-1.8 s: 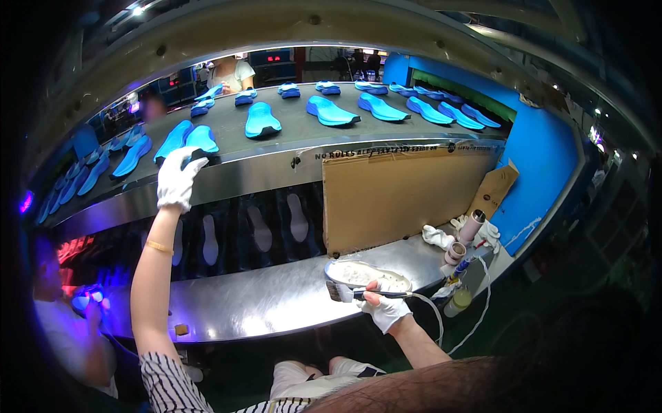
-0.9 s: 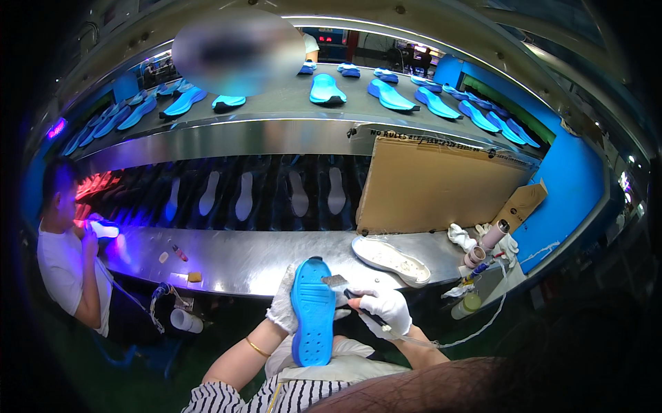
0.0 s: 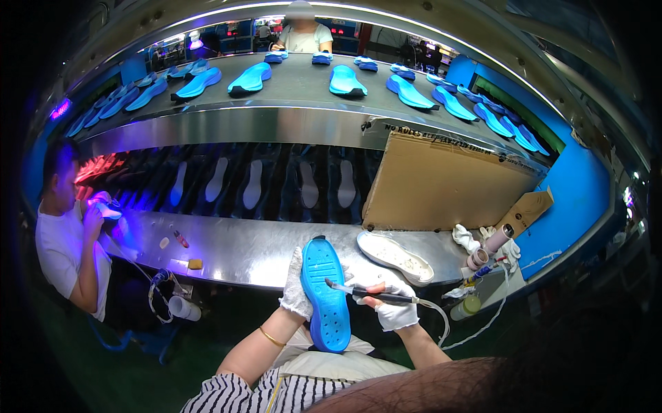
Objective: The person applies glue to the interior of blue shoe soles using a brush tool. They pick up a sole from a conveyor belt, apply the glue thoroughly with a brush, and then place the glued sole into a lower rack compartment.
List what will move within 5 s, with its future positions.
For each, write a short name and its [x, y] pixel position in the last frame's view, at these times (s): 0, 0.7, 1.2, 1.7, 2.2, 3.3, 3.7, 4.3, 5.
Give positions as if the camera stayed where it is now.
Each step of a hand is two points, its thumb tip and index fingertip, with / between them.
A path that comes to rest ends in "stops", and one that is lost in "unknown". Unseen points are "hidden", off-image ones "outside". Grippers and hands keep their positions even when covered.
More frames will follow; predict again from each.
blue shoe sole: [325, 294] [325, 300] [312, 294] [315, 294] [297, 280] [330, 307] [319, 303] [335, 305] [328, 304]
black glue brush with hose: [367, 294] [357, 305] [358, 303] [362, 304] [369, 300] [370, 291] [357, 310] [372, 282] [359, 306]
left hand: [292, 250]/[335, 252] [319, 257]/[342, 263] [338, 262]/[333, 252] [341, 260]/[336, 251] [292, 238]/[304, 236] [305, 266]/[340, 268] [284, 261]/[331, 261] [300, 273]/[332, 267] [287, 268]/[337, 267]
right hand: [361, 302]/[366, 294] [351, 315]/[347, 308] [352, 312]/[348, 303] [355, 310]/[354, 304] [364, 307]/[368, 299] [366, 289]/[370, 286] [351, 314]/[356, 306] [359, 282]/[374, 274] [341, 309]/[347, 300]

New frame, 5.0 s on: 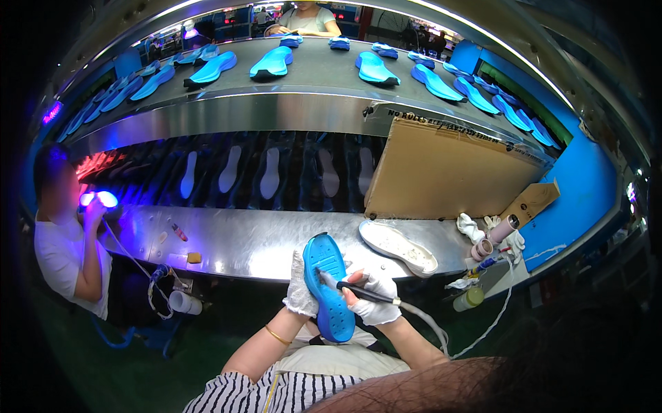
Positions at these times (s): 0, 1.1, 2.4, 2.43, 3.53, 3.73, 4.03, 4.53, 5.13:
blue shoe sole: [328, 288] [310, 238] [332, 247] [332, 247] [347, 282] [341, 276] [329, 266] [330, 251] [326, 231]
black glue brush with hose: [358, 290] [366, 285] [365, 283] [365, 282] [370, 268] [375, 280] [365, 295] [380, 278] [363, 299]
left hand: [288, 251]/[338, 251] [271, 238]/[327, 225] [342, 217]/[351, 223] [342, 217]/[351, 224] [322, 261]/[350, 261] [314, 254]/[347, 255] [300, 249]/[335, 245] [291, 251]/[335, 242] [287, 245]/[331, 234]
right hand: [339, 293]/[345, 284] [353, 292]/[354, 289] [356, 292]/[353, 287] [357, 291]/[354, 287] [361, 268]/[368, 261] [361, 280]/[368, 272] [351, 298]/[354, 288] [368, 279]/[373, 275] [348, 306]/[348, 300]

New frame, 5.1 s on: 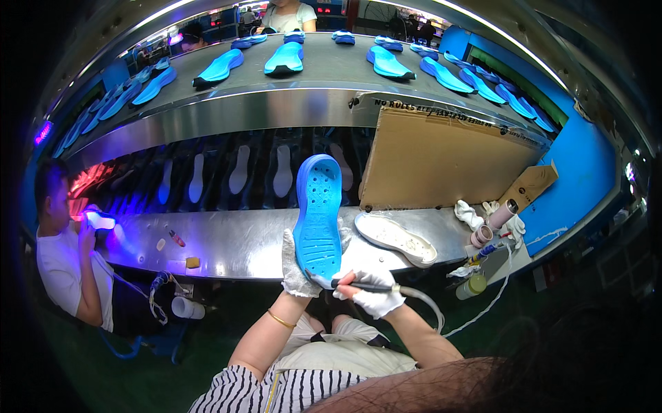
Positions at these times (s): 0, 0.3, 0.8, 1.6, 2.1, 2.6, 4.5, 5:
blue shoe sole: [319, 220] [322, 216] [336, 217] [354, 253] [341, 232] [344, 241] [358, 57] [358, 57]
blue shoe sole: [284, 59] [284, 59] [284, 59] [284, 59] [284, 59] [284, 59] [249, 61] [264, 328]
black glue brush with hose: [356, 285] [358, 283] [360, 279] [383, 266] [369, 274] [386, 232] [408, 259] [399, 265]
left hand: [281, 234]/[324, 223] [284, 225]/[324, 218] [293, 213]/[330, 214] [342, 228]/[357, 244] [315, 225]/[344, 223] [319, 231]/[348, 229] [252, 73]/[249, 65] [250, 194]/[258, 237]
right hand: [342, 293]/[341, 287] [350, 289]/[348, 284] [351, 288]/[355, 282] [375, 279]/[375, 275] [354, 279]/[352, 274] [373, 234]/[374, 228] [397, 261]/[404, 257] [392, 266]/[399, 261]

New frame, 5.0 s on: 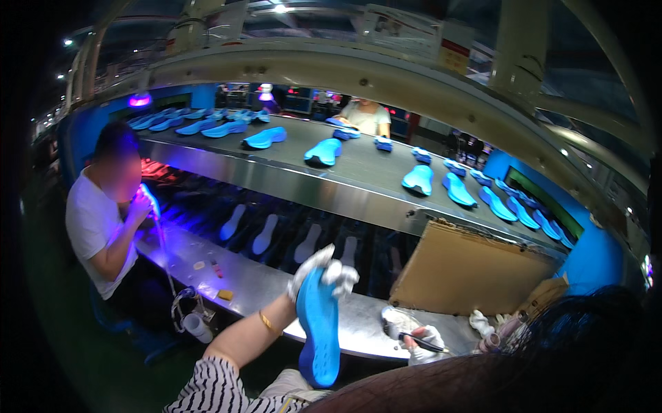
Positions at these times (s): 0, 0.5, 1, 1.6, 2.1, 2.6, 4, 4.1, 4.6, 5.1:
blue shoe sole: [319, 325] [349, 353] [350, 351] [347, 357] [335, 312] [342, 296] [334, 281] [316, 303] [346, 343] [337, 326]
black glue brush with hose: [412, 338] [387, 333] [368, 349] [377, 366] [363, 358] [370, 348] [396, 329] [388, 334] [367, 348] [355, 355]
left hand: [324, 249]/[321, 279] [326, 312]/[361, 321] [325, 311]/[360, 323] [330, 334]/[356, 348] [307, 303]/[354, 310] [311, 291]/[360, 293] [307, 254]/[340, 262] [307, 270]/[341, 282] [331, 317]/[358, 326] [317, 304]/[350, 314]
right hand: [406, 337]/[413, 335] [376, 332]/[381, 329] [358, 347]/[364, 341] [366, 368]/[371, 364] [355, 357]/[358, 353] [361, 352]/[364, 348] [384, 336]/[389, 332] [379, 337]/[385, 333] [357, 345]/[363, 337] [347, 357]/[351, 348]

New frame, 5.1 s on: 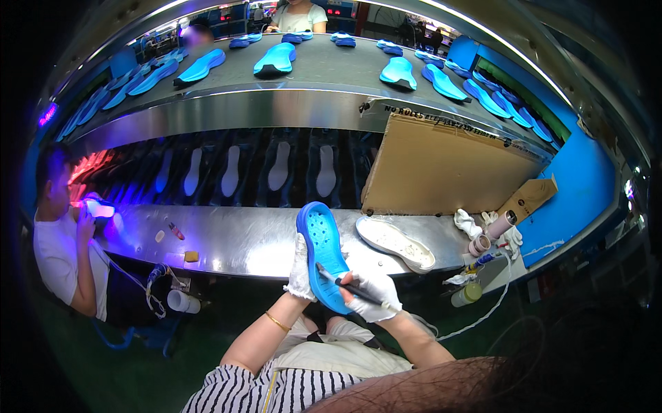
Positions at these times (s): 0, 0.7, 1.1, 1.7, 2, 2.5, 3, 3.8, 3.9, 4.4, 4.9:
blue shoe sole: [325, 257] [324, 227] [321, 217] [339, 215] [357, 219] [370, 251] [359, 224] [348, 237] [346, 238] [338, 227] [347, 66]
black glue brush with hose: [352, 289] [357, 291] [360, 281] [361, 300] [367, 280] [379, 272] [369, 286] [371, 262] [381, 244] [373, 247] [430, 261]
left hand: [297, 236]/[336, 238] [294, 236]/[339, 230] [282, 228]/[329, 216] [299, 208]/[342, 212] [318, 203]/[357, 215] [360, 226]/[376, 234] [329, 212]/[364, 221] [321, 230]/[350, 228] [327, 229]/[357, 229] [314, 212]/[342, 214] [318, 51]/[362, 61]
right hand: [343, 293]/[346, 283] [348, 292]/[351, 286] [350, 286]/[352, 281] [352, 306]/[353, 298] [360, 287]/[359, 282] [369, 284]/[369, 278] [358, 289]/[358, 285] [358, 257]/[358, 253] [375, 238]/[374, 237] [369, 249]/[368, 244] [412, 260]/[419, 253]

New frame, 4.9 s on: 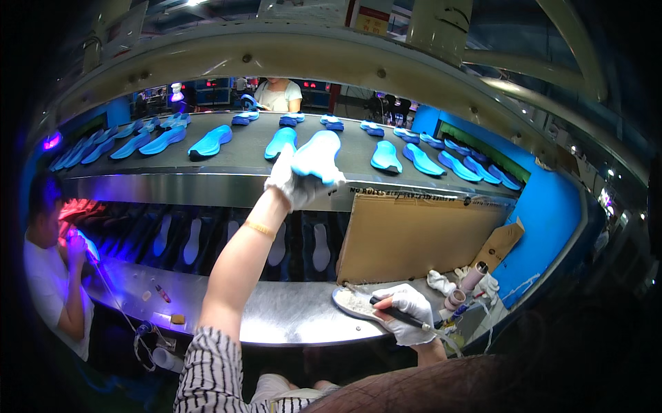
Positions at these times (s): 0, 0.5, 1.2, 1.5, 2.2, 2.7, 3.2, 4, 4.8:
blue shoe sole: [318, 157] [339, 158] stops
blue shoe sole: [280, 142] [288, 143] [257, 156] [263, 324] [322, 354] [313, 356] [316, 362] [278, 309] [314, 313]
black glue brush with hose: [393, 312] [375, 319] [376, 320] [369, 325] [335, 339] [339, 346] [350, 362] [334, 354] [336, 347]
left hand: [295, 144]/[330, 152] [295, 156]/[296, 142] [221, 134]/[235, 137] [232, 235]/[238, 271] [286, 314]/[314, 316] [274, 315]/[314, 318] [287, 343]/[321, 345] [239, 309]/[296, 295] [316, 290]/[325, 296]
right hand: [378, 314]/[383, 306] [362, 324]/[367, 316] [362, 324]/[367, 319] [359, 328]/[364, 324] [323, 337]/[328, 332] [327, 349]/[330, 345] [340, 365]/[344, 362] [325, 358]/[328, 353] [330, 357]/[331, 353]

